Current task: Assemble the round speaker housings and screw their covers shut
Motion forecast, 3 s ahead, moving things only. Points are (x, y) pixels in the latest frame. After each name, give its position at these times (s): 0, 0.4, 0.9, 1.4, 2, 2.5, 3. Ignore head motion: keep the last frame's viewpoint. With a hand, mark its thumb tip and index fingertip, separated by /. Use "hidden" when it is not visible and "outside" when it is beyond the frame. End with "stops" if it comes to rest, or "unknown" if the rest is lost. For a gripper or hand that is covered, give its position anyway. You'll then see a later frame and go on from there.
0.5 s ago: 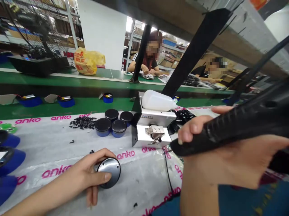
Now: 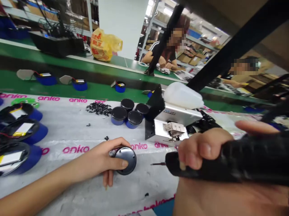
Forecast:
black electric screwdriver: (235, 161) (176, 134) (201, 131) outside hidden (212, 111) (208, 100)
round blue speaker housing: (124, 160) (122, 161) (122, 160) (125, 158) (128, 166) stops
left hand: (130, 163)/(129, 153) (129, 164)/(131, 155) (131, 163)/(130, 154) (125, 173)/(129, 142) (132, 189)/(137, 150) (132, 189)/(138, 154) (133, 191)/(138, 152)

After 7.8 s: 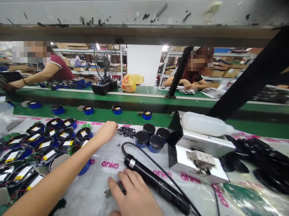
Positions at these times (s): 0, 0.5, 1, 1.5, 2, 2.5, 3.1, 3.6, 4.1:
round blue speaker housing: (121, 189) (132, 196) (130, 190) (129, 191) (124, 187) (131, 189) (132, 189) (132, 191) (130, 188)
round grey circuit board: (110, 192) (129, 178) (129, 175) (129, 174) (127, 173) (142, 176) (142, 205) (142, 207) (130, 189)
small black plastic piece: hidden (121, 132) (125, 161) (125, 162) (127, 160) hidden hidden hidden hidden
left hand: (122, 128)/(122, 125) (125, 132)/(124, 132) (127, 159)/(127, 160) (127, 161)/(128, 160) (128, 162)/(127, 160) (132, 215)/(136, 182) (135, 188)/(140, 178) (136, 185)/(139, 179) (127, 201)/(139, 177)
right hand: (108, 202)/(111, 183) (134, 179)/(130, 181) (132, 168)/(125, 168) (132, 169)/(127, 164) (127, 175)/(128, 159) (140, 185)/(139, 166) (145, 212)/(140, 189) (141, 211)/(135, 189) (132, 197)/(128, 184)

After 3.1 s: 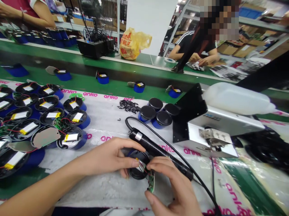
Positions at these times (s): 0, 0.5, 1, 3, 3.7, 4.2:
round black speaker cover: hidden hidden hidden (282, 180) (153, 181) (154, 175)
round grey circuit board: (151, 181) (151, 183) (137, 165) stops
left hand: (142, 165)/(146, 153) (142, 160)/(143, 153) (134, 177)/(144, 152) (140, 169)/(142, 156) stops
right hand: (152, 184)/(150, 167) (149, 184)/(144, 167) (139, 173)/(135, 161) outside/(288, 170) (155, 200)/(143, 179) (147, 184)/(155, 161)

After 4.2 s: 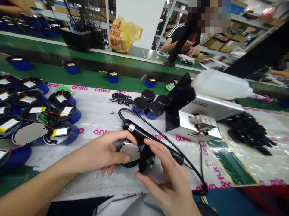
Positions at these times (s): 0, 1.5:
round blue speaker housing: (128, 153) (122, 153)
round black speaker cover: (147, 160) (125, 153)
left hand: (134, 158)/(136, 147) (116, 157)/(124, 137)
right hand: (141, 169)/(147, 146) (130, 164)/(124, 143)

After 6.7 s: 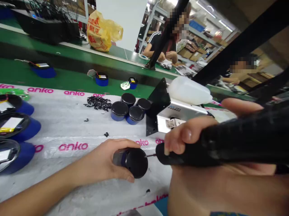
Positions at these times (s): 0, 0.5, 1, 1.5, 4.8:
black electric screwdriver: hidden hidden (210, 128) outside (119, 142)
left hand: (139, 184)/(145, 150) (139, 183)/(143, 150) (138, 180)/(144, 153) (134, 172)/(141, 147) unknown

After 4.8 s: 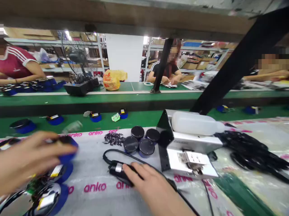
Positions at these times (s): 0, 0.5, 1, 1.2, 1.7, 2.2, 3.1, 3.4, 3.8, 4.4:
black electric screwdriver: (138, 176) (144, 172) stops
round blue speaker housing: hidden (111, 205) (118, 208) (119, 208) (118, 209) (118, 206) outside outside outside outside
white plastic glue bottle: (195, 124) (195, 124) (190, 215) outside outside (241, 113) (195, 124) stops
round grey circuit board: hidden hidden hidden hidden hidden (98, 198) (114, 200) (112, 199) (116, 207) (110, 209)
small black plastic piece: hidden hidden hidden hidden hidden hidden hidden hidden (106, 142) (101, 173)
right hand: (136, 182)/(122, 168) (188, 133)/(188, 108) outside/(168, 171) outside/(158, 179) outside/(155, 183) (234, 107)/(220, 101) (116, 204)/(109, 182) (118, 214)/(103, 194) outside/(103, 197) outside/(104, 202)

